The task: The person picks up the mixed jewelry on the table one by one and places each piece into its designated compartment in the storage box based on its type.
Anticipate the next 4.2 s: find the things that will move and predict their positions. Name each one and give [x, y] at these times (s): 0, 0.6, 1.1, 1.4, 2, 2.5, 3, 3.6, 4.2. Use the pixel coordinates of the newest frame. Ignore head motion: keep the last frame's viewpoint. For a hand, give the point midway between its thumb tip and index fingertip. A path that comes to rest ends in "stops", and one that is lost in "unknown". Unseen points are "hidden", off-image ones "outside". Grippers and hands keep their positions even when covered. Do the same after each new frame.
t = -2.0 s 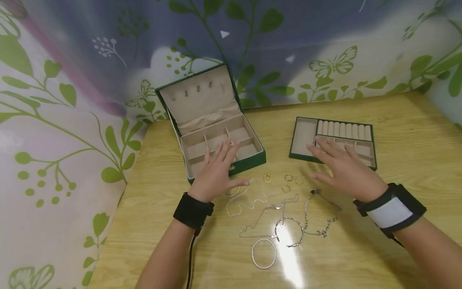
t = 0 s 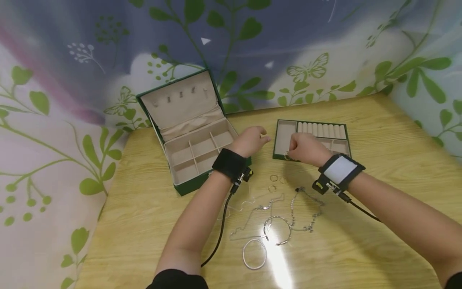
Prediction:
gold ring with ornament: [287, 156] [300, 143] [311, 126] [310, 121] hidden hidden hidden hidden [303, 128]
left hand: [267, 135] [278, 134] [279, 147] [279, 149] [274, 143] stops
right hand: [288, 153] [300, 142] [305, 127] [307, 122] [302, 127] [299, 130] [299, 131] [295, 128] [277, 171]

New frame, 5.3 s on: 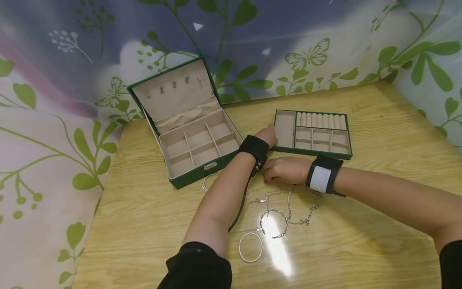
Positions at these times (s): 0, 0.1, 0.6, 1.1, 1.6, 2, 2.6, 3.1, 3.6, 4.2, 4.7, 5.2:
small open metal ring: [267, 180] [267, 180] [268, 180] [269, 169] [286, 157] [292, 147] [309, 120] [314, 106] [309, 114] [306, 118] stops
left hand: [271, 133] [271, 133] [271, 133] [271, 132] [271, 133] [271, 131] [266, 142] stops
right hand: [269, 182] [269, 182] [269, 181] [273, 176] [285, 156] [292, 145] [307, 120] [314, 107] [310, 115] [308, 120] stops

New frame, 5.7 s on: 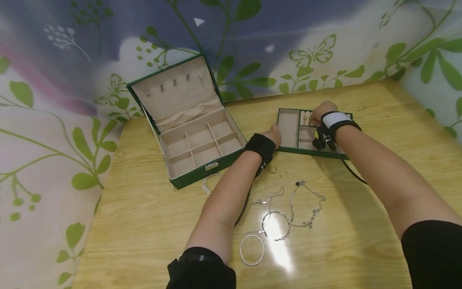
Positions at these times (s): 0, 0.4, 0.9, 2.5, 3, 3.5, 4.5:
small dark gold ring: [273, 169] [273, 169] [273, 169] [273, 169] [274, 169] [278, 164] [297, 135]
right hand: [309, 122] [309, 120] [295, 135] [271, 173] [272, 172] [278, 168] [296, 141]

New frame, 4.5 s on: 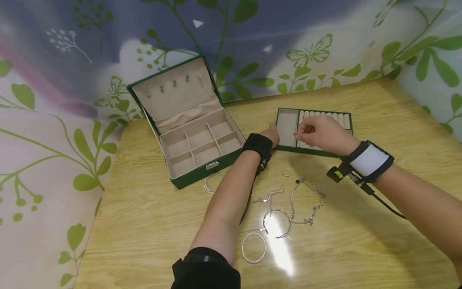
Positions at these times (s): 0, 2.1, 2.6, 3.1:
small dark gold ring: [296, 135] [314, 117] stops
right hand: [295, 139] [315, 119] stops

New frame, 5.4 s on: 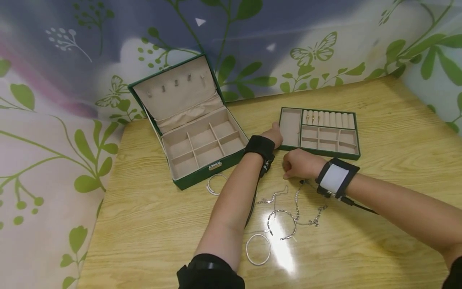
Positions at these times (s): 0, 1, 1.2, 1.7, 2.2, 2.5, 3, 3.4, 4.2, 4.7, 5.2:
thin pale ring: [287, 174] [286, 168] [291, 165] [302, 154] [314, 143] [319, 133] [332, 115] [331, 107] [325, 116] stops
right hand: [284, 173] [287, 170] [293, 166] [299, 156] [310, 144] [318, 135] [329, 114] [332, 112] [328, 119] stops

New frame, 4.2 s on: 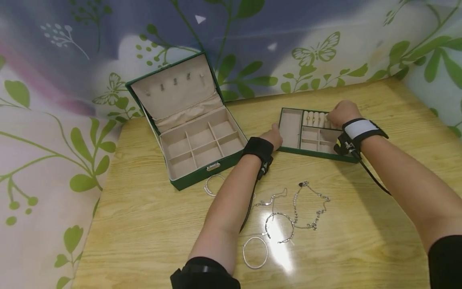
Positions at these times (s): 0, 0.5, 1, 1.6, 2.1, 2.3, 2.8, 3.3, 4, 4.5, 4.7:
left hand: [275, 133] [275, 133] [274, 134] [275, 132] [276, 134] [275, 133] [279, 129] [280, 136] [267, 181] [264, 212] [265, 214]
right hand: [329, 121] [328, 121] [326, 122] [324, 122] [324, 124] [324, 122] [324, 120] [314, 128] [286, 169] [280, 208] [281, 210]

